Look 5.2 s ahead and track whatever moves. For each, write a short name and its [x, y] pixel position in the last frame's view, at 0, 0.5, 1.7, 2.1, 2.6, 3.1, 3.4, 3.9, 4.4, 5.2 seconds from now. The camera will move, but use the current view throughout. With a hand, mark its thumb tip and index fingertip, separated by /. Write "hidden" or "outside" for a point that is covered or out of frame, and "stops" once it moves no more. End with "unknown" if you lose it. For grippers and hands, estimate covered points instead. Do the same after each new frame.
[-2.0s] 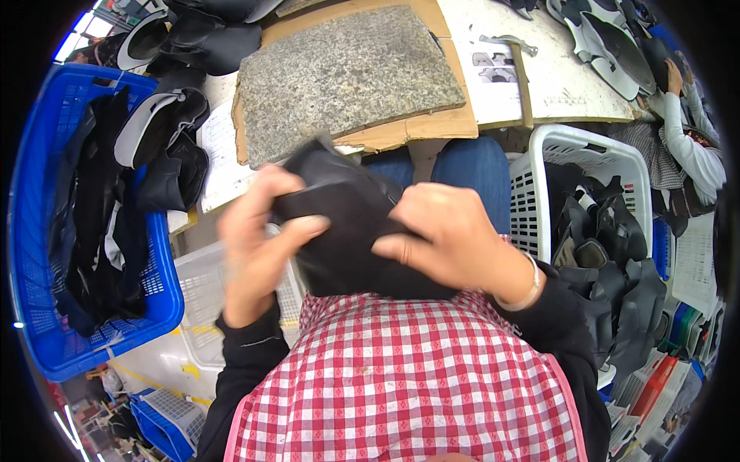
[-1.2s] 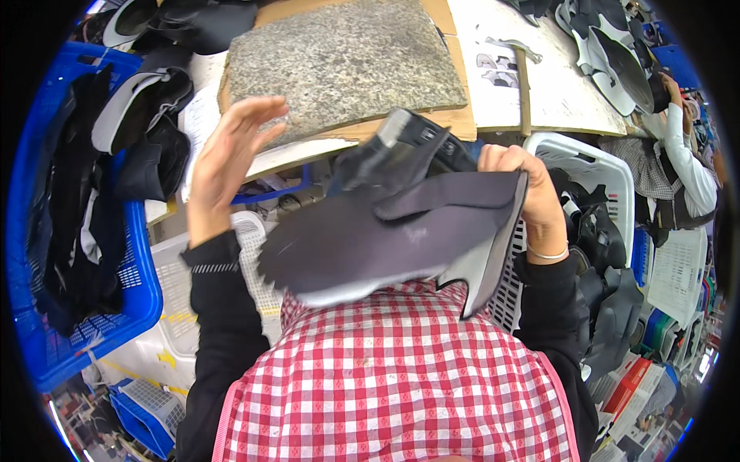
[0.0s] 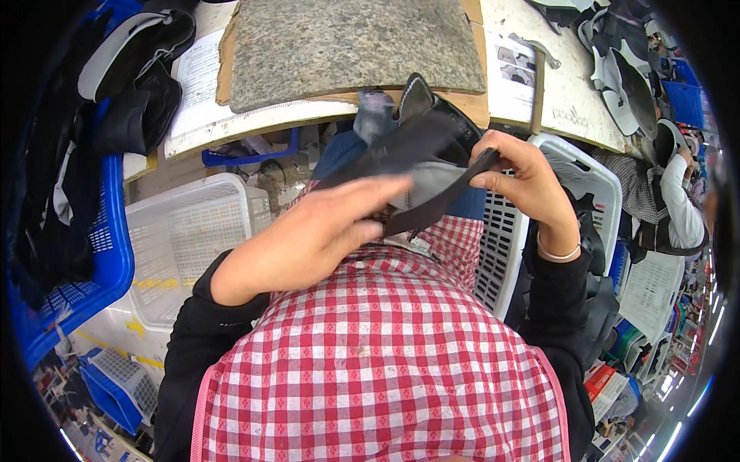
black leather shoe upper: [410, 167] [403, 145] [407, 152] [410, 164] [394, 142] [405, 177] [407, 191] [420, 202] [411, 194] [399, 160]
left hand: [374, 235]/[407, 183] [400, 176]/[425, 131] [424, 193]/[421, 206] [405, 180]/[389, 218] [428, 181]/[456, 161] [409, 217]/[407, 212] [370, 223]/[385, 214] [369, 244]/[384, 236] [377, 233]/[432, 217] [405, 212]/[471, 183]
right hand: [472, 186]/[471, 163] [481, 150]/[485, 176] [458, 162]/[458, 156] [447, 155]/[452, 151] [448, 178]/[457, 171] [451, 246]/[456, 209] [463, 254]/[466, 238] [464, 269]/[459, 244] [448, 250]/[457, 236] [434, 223]/[432, 212]

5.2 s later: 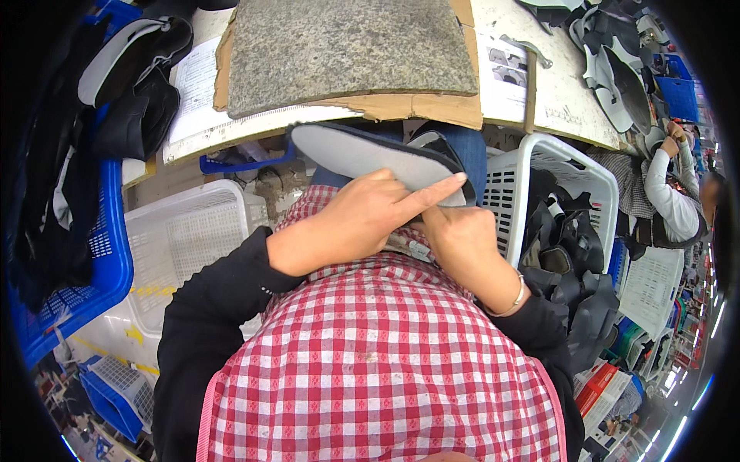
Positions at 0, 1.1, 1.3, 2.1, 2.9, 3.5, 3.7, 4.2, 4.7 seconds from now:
black leather shoe upper: [393, 162] [390, 185] [391, 186] [391, 187] [391, 194] [387, 186] [393, 192] stops
left hand: [400, 212]/[464, 181] [369, 237]/[385, 227] [375, 220]/[388, 210] [375, 176]/[381, 173] [374, 177]/[383, 171] [377, 178]/[384, 175] [387, 189]/[388, 182] [384, 196]/[395, 182] [393, 203]/[398, 194]
right hand: [429, 224]/[427, 213] [409, 199]/[400, 187] [413, 208]/[413, 193] [419, 203]/[419, 192] [407, 188]/[415, 165] [405, 188]/[417, 167] [407, 187]/[425, 161] [422, 193]/[431, 179] [419, 192]/[431, 179]

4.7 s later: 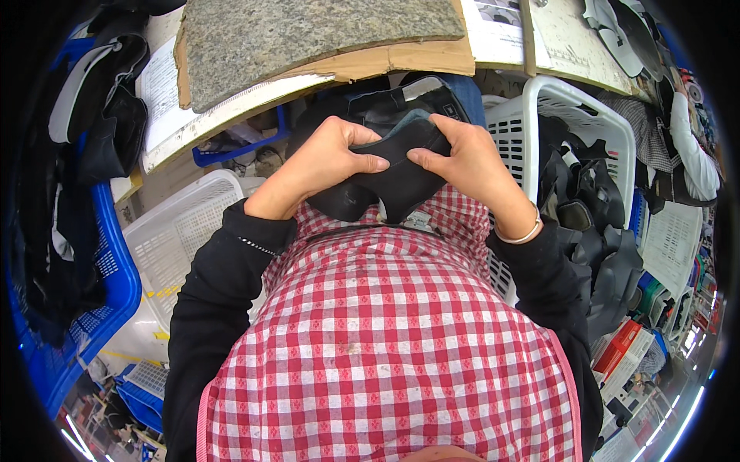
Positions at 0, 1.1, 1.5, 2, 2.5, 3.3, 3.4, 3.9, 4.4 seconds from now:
black leather shoe upper: [387, 156] [386, 152] [391, 149] [365, 19] outside outside outside outside outside
left hand: [384, 168]/[390, 158] [398, 153]/[403, 136] [382, 175]/[386, 155] [325, 153]/[309, 126] [276, 57]/outside [243, 57]/outside [249, 60]/[280, 3] [249, 40]/outside [234, 47]/[236, 4]
right hand: [412, 153]/[424, 137] [414, 154]/[433, 138] [440, 170]/[448, 155] [482, 174]/[501, 148] [357, 77]/[352, 35] outside [299, 23]/[300, 15] [304, 62]/[304, 21] [290, 79]/[291, 29]

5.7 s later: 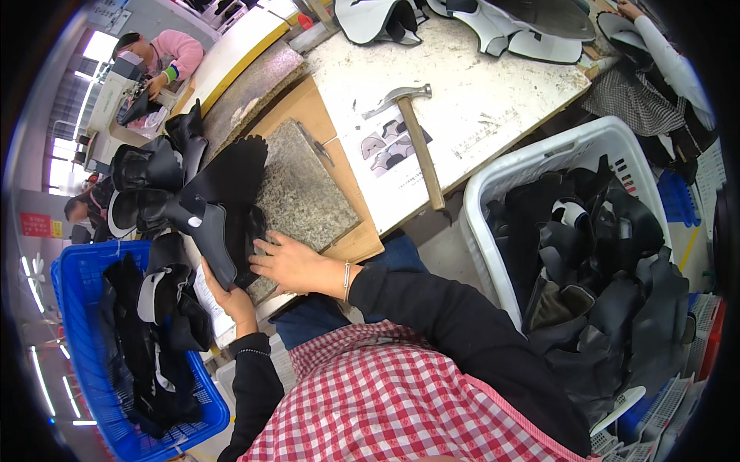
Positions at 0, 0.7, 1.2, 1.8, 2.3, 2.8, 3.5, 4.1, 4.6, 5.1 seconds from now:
black leather shoe upper: [225, 214] [220, 218] [219, 216] [222, 221] [208, 237] [245, 261] [277, 141] [385, 66] [367, 62] [377, 82]
claw hammer with wooden handle: [416, 136] [416, 136] [416, 136] [416, 136] [416, 136] [416, 136] hidden hidden hidden [438, 119]
left hand: [229, 283]/[204, 258] [225, 283]/[200, 260] [224, 285]/[198, 262] [227, 279]/[201, 258] [243, 277]/[207, 254] [308, 290]/[259, 267] [280, 312]/[259, 292] [208, 142]/[202, 130] [285, 171]/[273, 151] [232, 255]/[216, 239]
right hand: [278, 293]/[254, 267] [270, 286]/[256, 270] [274, 286]/[257, 269] [286, 281]/[275, 267] [285, 256]/[285, 252] [309, 283]/[311, 272] [335, 166]/[342, 174] [423, 164]/[411, 125] [401, 117]/[410, 120] [460, 151]/[445, 123]

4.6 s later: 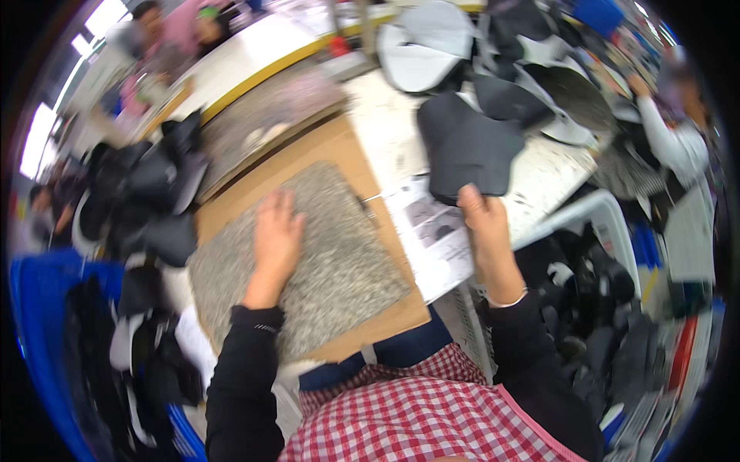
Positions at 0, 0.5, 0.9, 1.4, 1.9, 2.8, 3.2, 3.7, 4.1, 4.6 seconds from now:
black leather shoe upper: [474, 141] [489, 148] stops
black leather shoe upper: [141, 323] [141, 323] [142, 314] [157, 287] [250, 305] [279, 298] [280, 298] [284, 297] stops
claw hammer with wooden handle: hidden [472, 187] [484, 188] [383, 261] [339, 310] [334, 299] [342, 290] [345, 285] [339, 291] [338, 293]
left hand: [305, 217]/[292, 191] [232, 306]/[214, 285] [130, 333]/[114, 308] [204, 347]/[201, 351] [252, 320]/[219, 280] [266, 315]/[242, 283] [267, 314]/[240, 282] [272, 315]/[243, 282] stops
right hand: [463, 192]/[462, 192] [486, 221]/[478, 193] [502, 219]/[499, 204] [412, 306]/[399, 291] [372, 333]/[366, 314] [364, 316]/[378, 305] [374, 316]/[389, 308] [378, 310]/[396, 303] [373, 315]/[392, 306] [368, 331]/[387, 319]

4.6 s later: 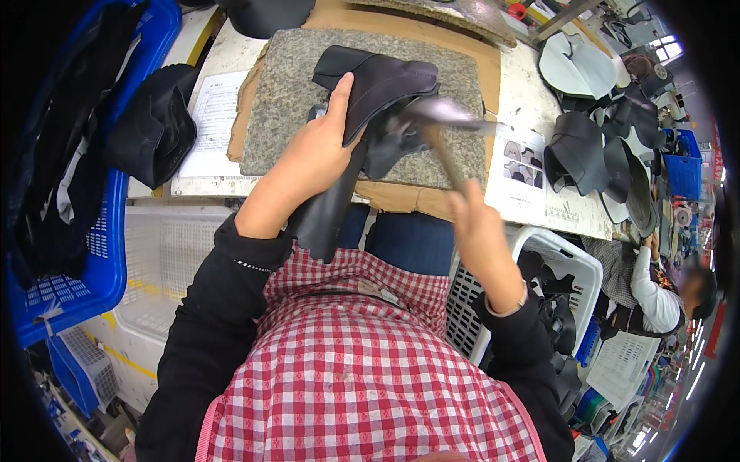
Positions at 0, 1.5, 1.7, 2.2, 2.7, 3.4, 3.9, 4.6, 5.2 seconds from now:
black leather shoe upper: [364, 121] [456, 87] [487, 94] [466, 102] [439, 87] [434, 83] [431, 69] hidden hidden
claw hammer with wooden handle: [442, 148] [488, 176] [488, 195] [437, 226] [460, 156] [428, 134] [443, 144] [430, 206] [435, 197]
black leather shoe upper: [151, 127] [151, 127] [151, 127] [151, 127] [151, 127] [151, 127] [151, 127] [151, 127] [204, 22]
left hand: [358, 127]/[347, 77] [451, 63]/[498, 36] [421, 85]/[447, 39] [508, 54]/[516, 38] [386, 79]/[424, 62] [427, 67]/[439, 53] [372, 83]/[403, 52] [244, 61]/[251, 15] [161, 43]/[166, 7]
right hand: [445, 196]/[461, 200] [489, 227]/[492, 237] [489, 237]/[492, 246] [447, 261]/[455, 267] [471, 203]/[482, 209] [445, 160]/[464, 169] [459, 182]/[467, 185] [439, 234]/[449, 237] [446, 237]/[457, 236]

